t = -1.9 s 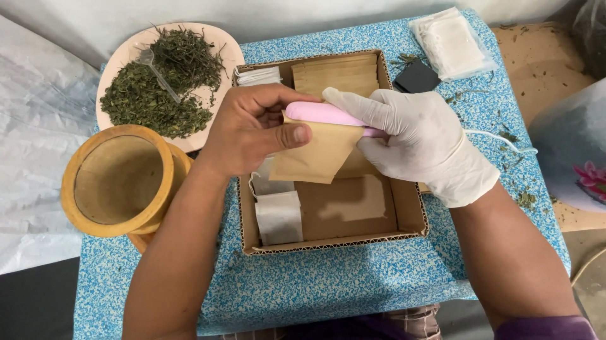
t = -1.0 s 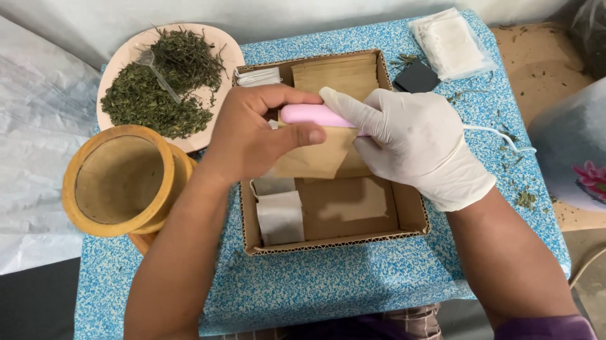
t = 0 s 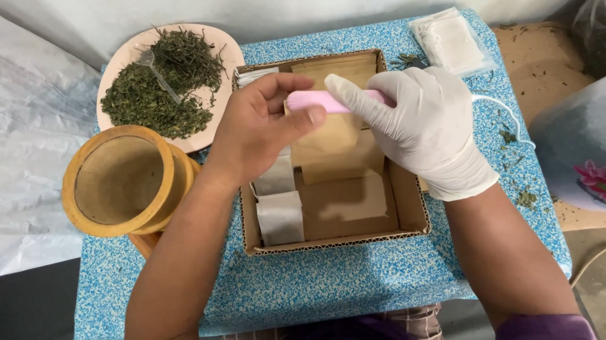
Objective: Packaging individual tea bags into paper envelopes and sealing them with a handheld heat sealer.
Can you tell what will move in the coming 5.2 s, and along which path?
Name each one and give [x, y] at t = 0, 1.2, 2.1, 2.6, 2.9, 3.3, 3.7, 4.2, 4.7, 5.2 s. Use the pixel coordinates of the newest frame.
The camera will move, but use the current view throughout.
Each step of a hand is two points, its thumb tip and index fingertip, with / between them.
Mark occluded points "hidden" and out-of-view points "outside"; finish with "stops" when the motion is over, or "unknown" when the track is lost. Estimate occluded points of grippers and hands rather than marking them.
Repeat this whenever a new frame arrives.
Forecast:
pink handheld heat sealer: [343, 101] [379, 105] [524, 137] [519, 153] [512, 182] stops
brown paper envelope: [326, 137] [321, 167] [321, 167] [321, 167] [321, 167] [321, 167] [325, 146] [339, 161] [332, 152] [337, 157]
left hand: [321, 113]/[314, 87] [300, 111]/[290, 61] [488, 141]/[505, 87] [482, 147]/[502, 109] [342, 100]/[360, 48] [267, 158]/[275, 105] [298, 172]/[286, 115] [312, 148]/[324, 150] [307, 160]/[303, 138] [309, 171]/[315, 124]
right hand: [388, 82]/[331, 76] [402, 119]/[375, 73] [505, 165]/[531, 110] [492, 158]/[532, 128] [382, 136]/[380, 93] [312, 140]/[293, 111] [334, 127]/[318, 81] [350, 173]/[345, 131] [358, 146]/[366, 133] [364, 159]/[373, 129]

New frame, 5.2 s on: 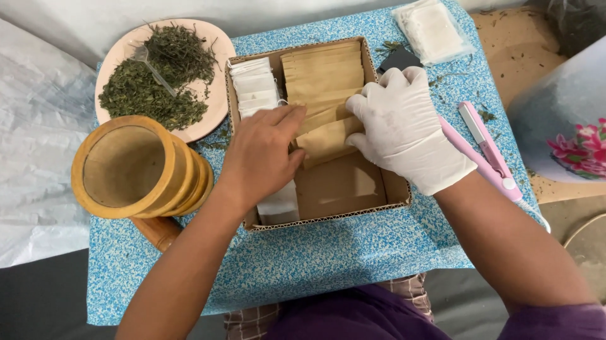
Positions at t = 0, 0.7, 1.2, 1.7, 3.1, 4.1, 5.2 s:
brown paper envelope: [328, 141] [327, 140] [318, 148] [322, 142] [328, 151] [324, 152] [320, 158]
left hand: [300, 153]/[304, 108] [304, 150]/[304, 100] [309, 158]/[297, 93] [310, 149]/[299, 88] [307, 148]/[310, 111] [298, 155]/[297, 107] [290, 133]/[278, 118]
right hand: [352, 140]/[359, 111] [345, 137]/[364, 113] [329, 155]/[329, 104] [333, 140]/[351, 109] [347, 164]/[358, 111] [328, 158]/[337, 109] [309, 137]/[301, 121]

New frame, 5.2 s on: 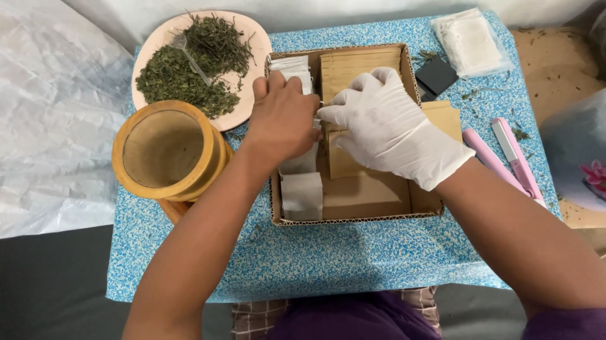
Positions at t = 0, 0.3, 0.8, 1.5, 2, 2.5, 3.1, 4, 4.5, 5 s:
brown paper envelope: [347, 158] [347, 158] [347, 158] [347, 158] [347, 158] [354, 156] [366, 136] [363, 136] stops
white tea bag: [303, 161] [303, 161] [306, 154] [315, 155] [309, 149] hidden hidden hidden hidden hidden
left hand: [318, 132]/[308, 117] [298, 129]/[306, 118] [307, 120]/[305, 113] [286, 139]/[295, 145] [274, 142]/[288, 138] [339, 169]/[333, 109] [327, 111]/[336, 111] [334, 135]/[342, 109] [340, 152]/[335, 106] [335, 141]/[347, 100]
right hand: [338, 137]/[332, 121] [340, 137]/[334, 114] [337, 138]/[326, 121] [341, 150]/[337, 138] [356, 156]/[360, 126] [353, 157]/[364, 112] [381, 138]/[395, 108] [400, 123]/[389, 112] [381, 135]/[381, 108] [386, 127]/[390, 103]

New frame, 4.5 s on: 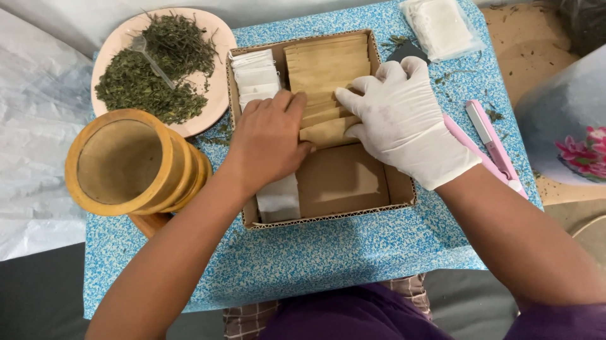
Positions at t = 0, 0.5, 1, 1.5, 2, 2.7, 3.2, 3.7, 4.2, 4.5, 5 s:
brown paper envelope: [331, 132] [332, 128] [333, 141] [331, 140] [325, 146] stops
white tea bag: hidden hidden hidden [273, 153] [273, 153] [273, 153] [273, 153] [273, 153] [273, 146] [269, 127] [347, 138]
left hand: [313, 147]/[303, 100] [307, 137]/[314, 93] [307, 143]/[315, 96] [299, 125]/[307, 87] [299, 122]/[307, 88] [287, 124]/[298, 89] [285, 110]/[293, 70] [271, 144]/[251, 137] [238, 135]/[247, 136] [244, 108]/[257, 116] [325, 132]/[327, 124]
right hand: [353, 127]/[350, 99] [357, 118]/[359, 93] [359, 140]/[366, 103] [352, 146]/[348, 96] [352, 146]/[353, 92] [350, 148]/[354, 87] [345, 147]/[351, 81] [309, 142]/[292, 110] [307, 137]/[279, 101] [303, 138]/[277, 71] [357, 126]/[339, 70]

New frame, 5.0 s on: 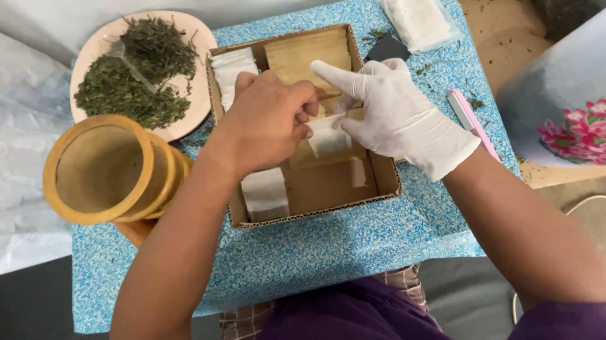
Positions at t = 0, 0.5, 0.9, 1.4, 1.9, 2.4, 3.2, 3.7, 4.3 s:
pink handheld heat sealer: [474, 127] [474, 127] [474, 127] [474, 127] [474, 127] [478, 133] [491, 100] [405, 68] [363, 98]
white tea bag: [329, 135] [333, 146] [334, 144] [334, 147] [336, 150] [336, 150] [336, 150] [336, 150] [333, 140]
left hand: [306, 130]/[307, 121] [310, 127]/[309, 118] [337, 140]/[315, 70] [327, 152]/[306, 83] [343, 141]/[336, 107] [444, 137]/[473, 98] [446, 89]/[470, 78] [320, 118]/[307, 88] [308, 130]/[311, 131]
right hand: [339, 123]/[316, 67] [351, 123]/[323, 84] [326, 131]/[328, 91] [325, 130]/[327, 90] [363, 115]/[362, 85] [462, 146]/[489, 105] [464, 117]/[501, 66] [416, 88]/[404, 37] [389, 109]/[362, 70]

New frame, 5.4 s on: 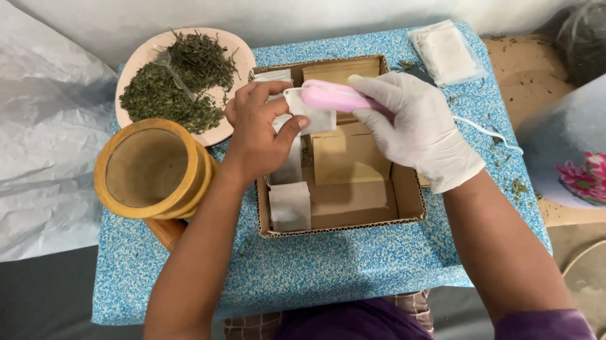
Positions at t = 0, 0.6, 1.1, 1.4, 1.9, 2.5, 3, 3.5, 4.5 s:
pink handheld heat sealer: [350, 98] [341, 105] [339, 106] [338, 111] [342, 104] [341, 94] [320, 88] [331, 87] [326, 91]
white tea bag: [312, 112] [314, 128] [314, 129] [311, 132] [317, 124] [312, 117] [310, 113] [320, 114] [311, 112]
left hand: [308, 120]/[289, 128] [309, 124]/[304, 121] [309, 124]/[308, 116] [322, 140]/[301, 107] [325, 115]/[315, 104] [310, 103]/[305, 97] [309, 97]/[303, 94] [316, 106]/[308, 91] [314, 100]/[306, 86]
right hand: [357, 111]/[350, 81] [348, 119]/[343, 87] [347, 116]/[341, 88] [346, 121]/[340, 94] [352, 116]/[346, 88] [351, 109]/[364, 65] [325, 90]/[347, 91] [336, 93]/[353, 87] [332, 102]/[339, 75]

